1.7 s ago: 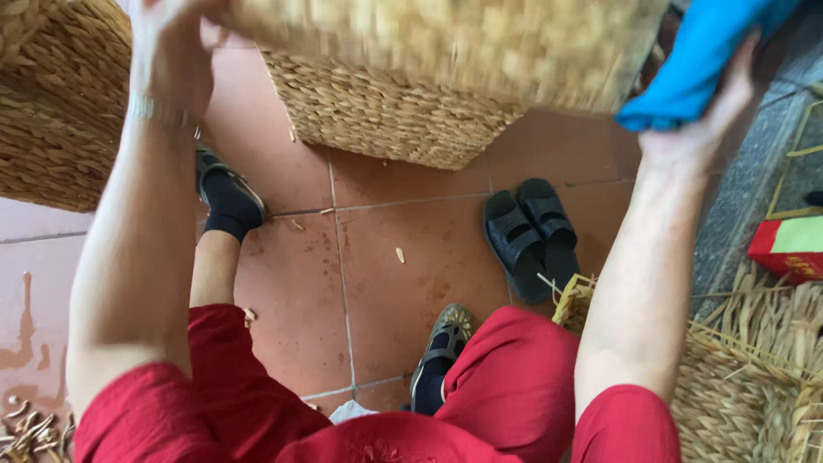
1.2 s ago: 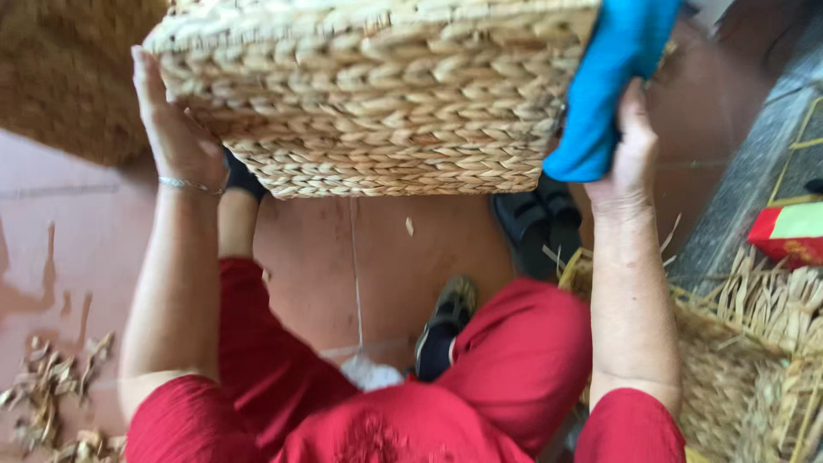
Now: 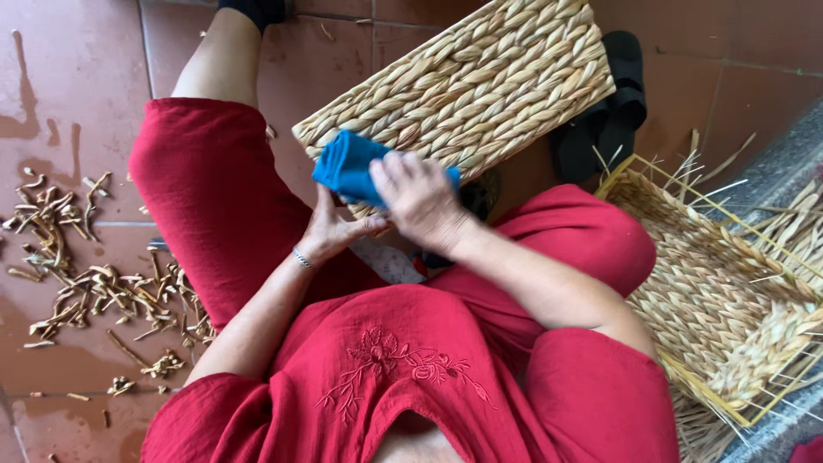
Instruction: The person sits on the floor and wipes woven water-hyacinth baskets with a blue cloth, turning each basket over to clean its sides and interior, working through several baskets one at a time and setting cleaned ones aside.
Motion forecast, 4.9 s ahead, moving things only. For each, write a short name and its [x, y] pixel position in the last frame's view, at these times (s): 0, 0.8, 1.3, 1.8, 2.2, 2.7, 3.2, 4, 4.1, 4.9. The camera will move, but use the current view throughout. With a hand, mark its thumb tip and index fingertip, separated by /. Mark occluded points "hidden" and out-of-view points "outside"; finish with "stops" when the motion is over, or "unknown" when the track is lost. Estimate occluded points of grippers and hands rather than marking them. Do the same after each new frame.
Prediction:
woven rectangular basket with handle cutouts: [457, 100] [459, 96] [446, 105] [435, 110] [446, 101] [437, 97] [425, 76] [418, 109] [401, 126] [426, 79]
blue cloth: [360, 170] [331, 162] [428, 67] [567, 56] [325, 198] [610, 35] [643, 21] [316, 207] [333, 154] outside
left hand: [383, 222]/[339, 158] [382, 216]/[334, 150] [375, 219]/[329, 148] [376, 228]/[323, 147] [375, 225]/[331, 153] [367, 220]/[321, 152] [287, 152]/[313, 139] [304, 92]/[310, 116] [297, 109]/[306, 133] [335, 82]/[347, 96]
right hand: [400, 180]/[395, 166] [392, 159]/[380, 148] [453, 118]/[453, 105] [560, 58]/[579, 47] [370, 200]/[361, 181] [604, 27]/[625, 28] [636, 32]/[634, 34] [366, 224]/[369, 192] [391, 152]/[402, 134] outside

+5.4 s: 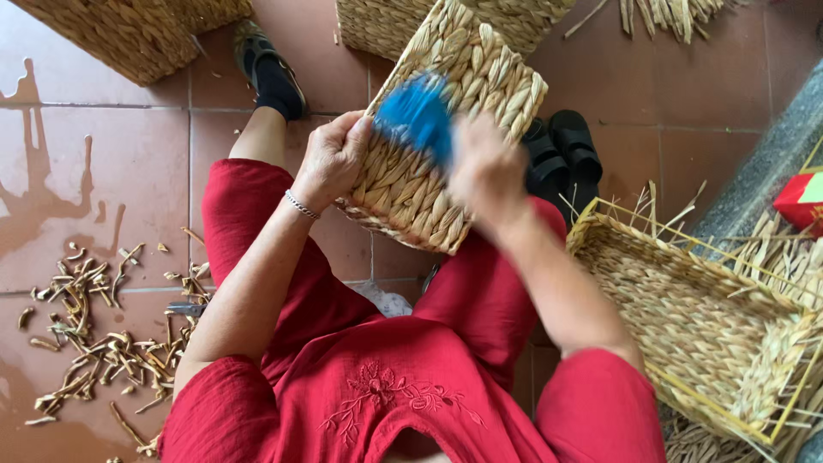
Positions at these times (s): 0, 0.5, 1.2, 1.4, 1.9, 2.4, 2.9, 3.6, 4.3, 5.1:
woven rectangular basket with handle cutouts: [444, 135] [438, 115] [434, 116] [420, 127] [424, 100] [420, 108] [426, 136] [409, 134] [428, 114] [426, 93]
blue cloth: [417, 116] [379, 185] [374, 173] [446, 47] [328, 176] [380, 89] [500, 30] [488, 51] [449, 45] [356, 141]
left hand: [368, 120]/[376, 117] [364, 106]/[362, 121] [354, 97]/[359, 120] [358, 93]/[357, 113] [333, 75]/[339, 107] [332, 66]/[345, 112] [367, 89]/[372, 111] [348, 74]/[349, 98] [369, 58]/[368, 82] [363, 47]/[363, 72]
right hand: [472, 141]/[468, 128] [423, 206]/[418, 179] [418, 199]/[411, 166] [484, 77]/[487, 54] [391, 185]/[379, 159] [425, 130]/[423, 109] [500, 47]/[521, 16] [493, 77]/[496, 75] [454, 96]/[469, 68] [411, 155]/[400, 131]

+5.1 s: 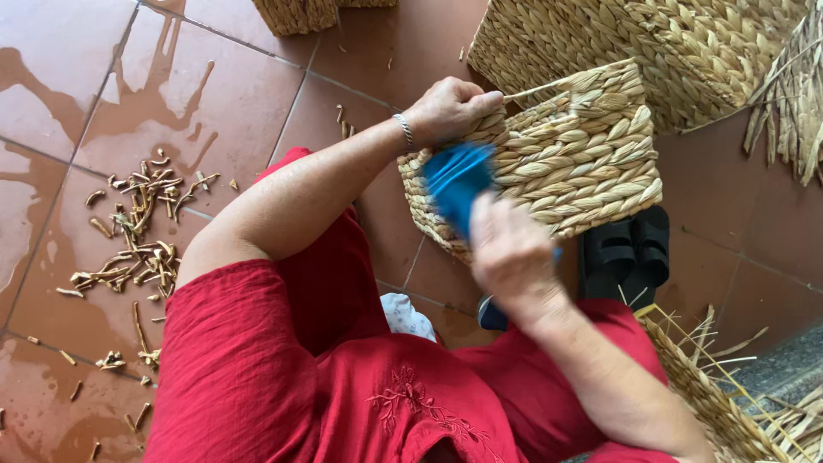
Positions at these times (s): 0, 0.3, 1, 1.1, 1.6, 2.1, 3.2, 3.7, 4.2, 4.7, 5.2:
woven rectangular basket with handle cutouts: [540, 161] [525, 169] [526, 173] [534, 175] [529, 178] [496, 193] [499, 223] [495, 223] [484, 228] [474, 227] [479, 211]
blue cloth: [460, 185] [611, 118] [606, 118] [678, 117] [476, 184] [635, 176] [561, 189] [414, 245] [529, 175] [529, 186] [532, 186]
left hand: [501, 99]/[488, 117] [505, 100]/[492, 118] [504, 100]/[490, 118] [505, 106]/[494, 124] [472, 105]/[462, 119] [445, 122]/[438, 131] [395, 193]/[400, 204] [399, 205]/[393, 215] [402, 205]/[395, 212] [400, 195]/[388, 201] [403, 185]/[386, 192]
right hand: [506, 219]/[507, 194] [607, 149]/[633, 157] [613, 157]/[633, 150] [658, 142]/[689, 138] [527, 224]/[532, 213] [631, 188]/[636, 182] [562, 217]/[589, 187] [439, 272]/[431, 246] [529, 212]/[538, 204] [532, 211]/[534, 187] [541, 205]/[555, 176]

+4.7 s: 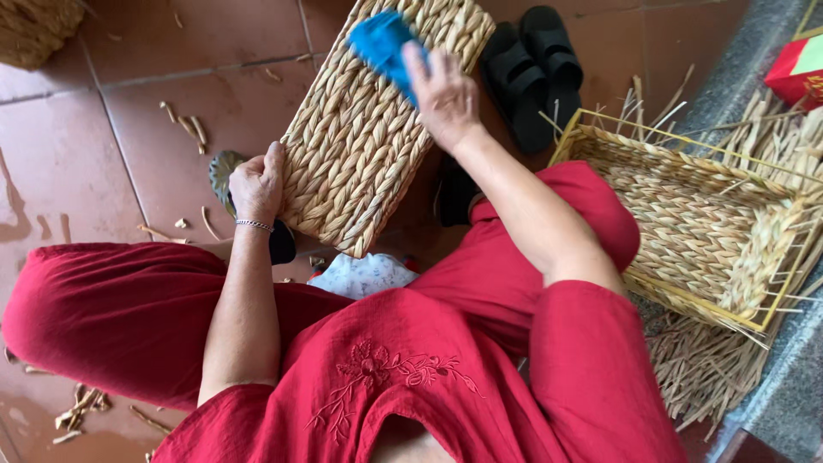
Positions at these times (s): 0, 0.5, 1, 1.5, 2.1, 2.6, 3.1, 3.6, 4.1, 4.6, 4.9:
woven rectangular basket with handle cutouts: [373, 129] [366, 110] [360, 119] [377, 140] [395, 127] [382, 152] [375, 154] [373, 85] [368, 99] stops
blue cloth: [387, 49] [385, 46] [382, 59] [387, 47] [344, 160] [349, 166] [470, 77] [300, 212] outside [344, 59] outside
left hand: [277, 144]/[275, 158] [270, 132]/[264, 149] [261, 149]/[260, 166] [273, 178]/[275, 197] [285, 165]/[287, 190] [274, 173]/[272, 198] [266, 165]/[270, 188] [264, 140]/[271, 157] [268, 130]/[272, 145] [268, 131]/[275, 145] [255, 127]/[270, 140]
right hand: [408, 75]/[391, 47] [409, 62]/[398, 19] [395, 95]/[391, 56] [423, 72]/[417, 42] [398, 165]/[380, 152] [388, 197]/[381, 171] [481, 65]/[485, 51] [351, 204]/[320, 187] [397, 37]/[403, 12] [383, 74]/[374, 47] [400, 26]/[407, 1]

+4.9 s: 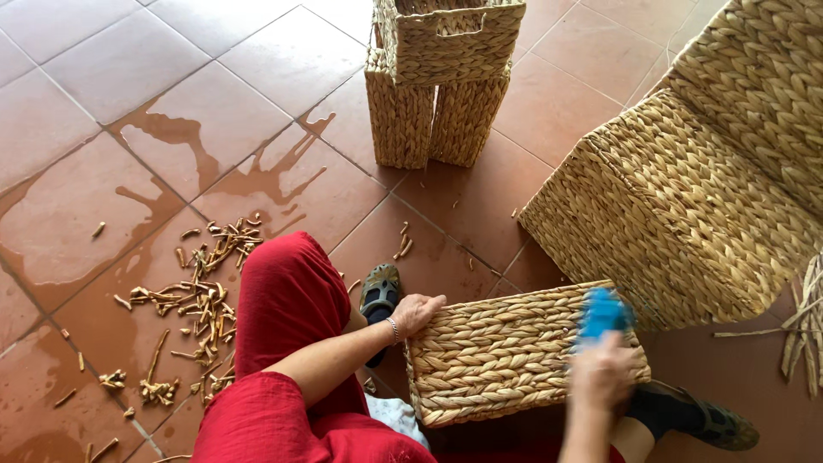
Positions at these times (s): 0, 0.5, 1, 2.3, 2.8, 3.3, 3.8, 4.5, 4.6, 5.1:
woven rectangular basket with handle cutouts: [521, 354] [524, 351] [524, 350] [499, 376] [512, 379] [522, 381] [534, 382] [567, 399] [561, 400] [539, 409]
blue cloth: [602, 318] [503, 323] [483, 334] [583, 356] [420, 396] [558, 421] [709, 447] outside outside [662, 385]
left hand: [446, 299]/[442, 311] [448, 304]/[440, 316] [448, 303]/[439, 314] [427, 323]/[421, 339] [423, 324]/[418, 342] [447, 313]/[447, 310] [534, 322]/[512, 330] [490, 342]/[487, 346] [487, 350]/[478, 359] [487, 346]/[480, 360]
right hand: [585, 342]/[603, 336] [525, 354]/[527, 336] [493, 373]/[500, 348] [585, 373]/[573, 386] [440, 433]/[441, 403] unknown

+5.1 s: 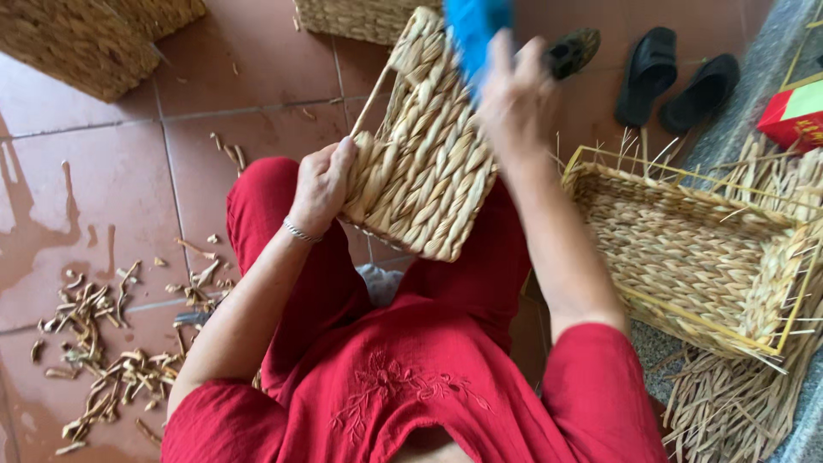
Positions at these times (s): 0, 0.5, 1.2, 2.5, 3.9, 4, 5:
blue cloth: [477, 36] [437, 37] [442, 79] [388, 204] [395, 222] [397, 216] [474, 47]
left hand: [348, 142]/[359, 160] [355, 152]/[365, 152] [356, 163]/[372, 165] [336, 175]/[350, 182] [342, 177]/[358, 185] [345, 177]/[360, 185] [351, 170]/[365, 171]
right hand: [484, 67]/[496, 45] [464, 62]/[470, 46] [469, 101]/[473, 92] [430, 225]/[429, 195] [432, 247]/[428, 214] [438, 247]/[431, 216] [488, 80]/[501, 59]

